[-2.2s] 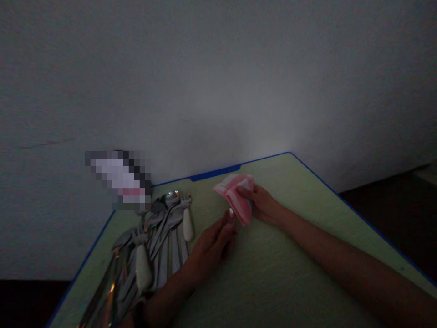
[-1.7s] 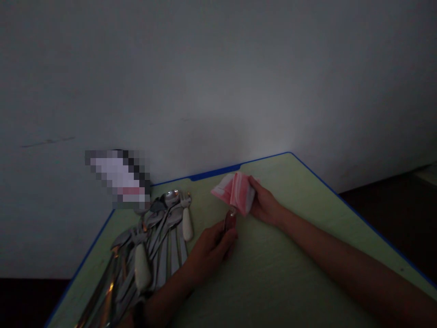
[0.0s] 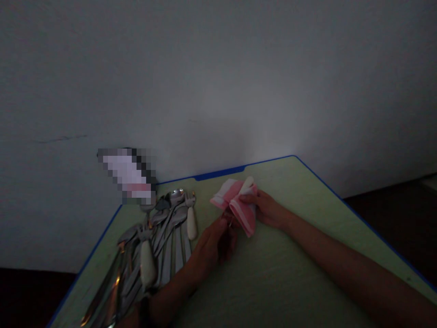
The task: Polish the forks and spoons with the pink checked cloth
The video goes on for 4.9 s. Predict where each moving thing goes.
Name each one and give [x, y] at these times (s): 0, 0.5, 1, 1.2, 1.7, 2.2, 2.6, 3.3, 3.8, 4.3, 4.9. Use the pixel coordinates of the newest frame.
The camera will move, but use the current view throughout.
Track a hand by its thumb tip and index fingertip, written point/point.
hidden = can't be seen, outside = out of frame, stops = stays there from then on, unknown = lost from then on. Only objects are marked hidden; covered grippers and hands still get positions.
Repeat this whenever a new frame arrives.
left hand: [224, 218]/[237, 229] [225, 215]/[234, 237] [230, 220]/[235, 238] [232, 221]/[236, 238] [232, 222]/[237, 237] [233, 223]/[238, 240] [234, 225]/[236, 243] [245, 238]/[239, 243] [243, 236]/[236, 241] [230, 227]/[233, 253] [235, 229]/[235, 254]

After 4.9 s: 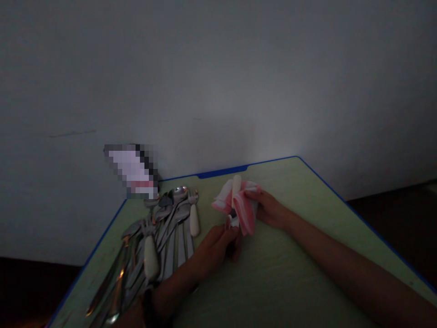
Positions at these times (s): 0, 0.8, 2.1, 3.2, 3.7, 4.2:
pink and white checked cloth: [239, 200] [240, 199] [241, 202] [241, 202] [248, 203] [247, 204]
left hand: [237, 227]/[237, 252] [238, 233]/[240, 244] [241, 229]/[240, 246] [237, 222]/[240, 248] [236, 220]/[237, 236] [236, 221]/[236, 236]
right hand: [245, 193]/[239, 195] [251, 184]/[244, 189] [253, 198]/[244, 195] [249, 198]/[241, 194] [260, 178]/[244, 191] [252, 199]/[245, 194]

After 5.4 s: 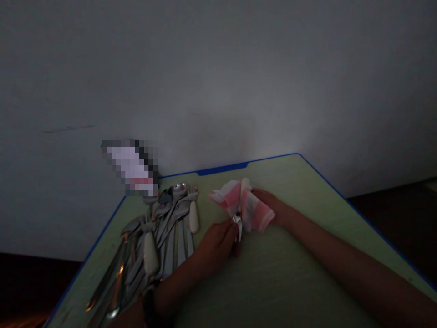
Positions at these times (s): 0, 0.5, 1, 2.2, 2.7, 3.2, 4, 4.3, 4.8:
pink and white checked cloth: [243, 203] [243, 201] [247, 194] [239, 207] [247, 199] [254, 199] [241, 198] [231, 205] [237, 200]
right hand: [247, 196]/[241, 195] [247, 195]/[242, 195] [252, 182]/[244, 187] [241, 196]/[239, 201] [255, 177]/[244, 191] [256, 178]/[241, 187] [246, 201]/[238, 190] [245, 205]/[237, 198] unknown

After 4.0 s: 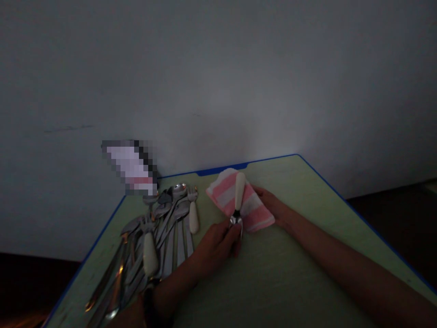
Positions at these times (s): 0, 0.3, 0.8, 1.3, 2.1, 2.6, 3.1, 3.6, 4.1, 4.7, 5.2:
pink and white checked cloth: [240, 199] [231, 206] [237, 200] [242, 195] [236, 194] [233, 199] [249, 181] [240, 191] [248, 184] [247, 182] [247, 186]
small fork with white handle: [238, 204] [239, 205] [239, 207] [241, 210] [233, 217] [235, 208] [243, 206] [236, 216] [240, 207] [237, 201] [234, 204]
left hand: [240, 224]/[238, 249] [239, 228]/[239, 247] [240, 223]/[237, 252] [241, 229]/[238, 247] [242, 227]/[239, 239] [241, 226]/[235, 247] [238, 223]/[237, 240] [238, 222]/[238, 239] [238, 221]/[238, 235] [235, 217]/[229, 203] [234, 215]/[233, 204]

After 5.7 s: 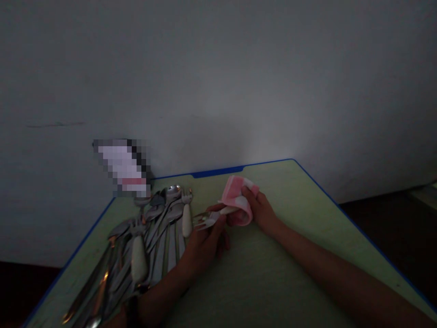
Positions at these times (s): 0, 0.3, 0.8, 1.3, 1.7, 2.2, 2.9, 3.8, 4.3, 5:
pink and white checked cloth: [238, 198] [238, 197] [243, 191] [242, 194] [239, 192] [237, 195] [235, 191] [234, 205] [232, 207] [239, 203]
small fork with white handle: [221, 213] [217, 209] [212, 221] [218, 226] [215, 225] [213, 227] [215, 224] [224, 217] [224, 218] [226, 215]
left hand: [226, 217]/[227, 211] [220, 212]/[221, 210] [206, 210]/[214, 213] [214, 214]/[220, 223] [217, 208]/[219, 219] [218, 210]/[217, 211] [219, 212]/[221, 216] [229, 219]/[232, 231] [230, 223]/[234, 230] [230, 220]/[233, 234]
right hand: [244, 189]/[239, 200] [245, 188]/[242, 203] [250, 184]/[245, 190] [251, 189]/[248, 186] [247, 186]/[245, 184] [249, 192]/[247, 184] [245, 191]/[245, 184] [244, 207]/[235, 194] [240, 212]/[234, 201] [241, 194]/[238, 194]

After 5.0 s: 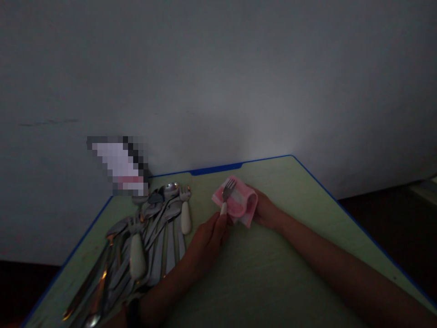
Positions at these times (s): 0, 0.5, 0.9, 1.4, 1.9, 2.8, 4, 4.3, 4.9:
pink and white checked cloth: [237, 200] [233, 198] [232, 201] [235, 194] [235, 198] [237, 206] [236, 208] [236, 208] [223, 197]
small fork with white handle: [223, 211] [227, 215] [227, 219] [230, 217] [229, 214] [232, 219] [233, 221] [233, 222] [221, 209]
left hand: [228, 216]/[231, 230] [231, 225]/[234, 232] [231, 224]/[234, 234] [233, 232]/[232, 245] [233, 227]/[229, 245] [237, 235]/[232, 250] [240, 243]/[233, 249] [241, 246]/[232, 251] [230, 220]/[231, 225]
right hand: [239, 191]/[236, 191] [238, 202]/[233, 196] [235, 203]/[233, 195] [238, 191]/[238, 191] [239, 201]/[237, 197] [238, 193]/[227, 198] [234, 198]/[225, 204] [233, 198]/[225, 204] [223, 186]/[221, 192]

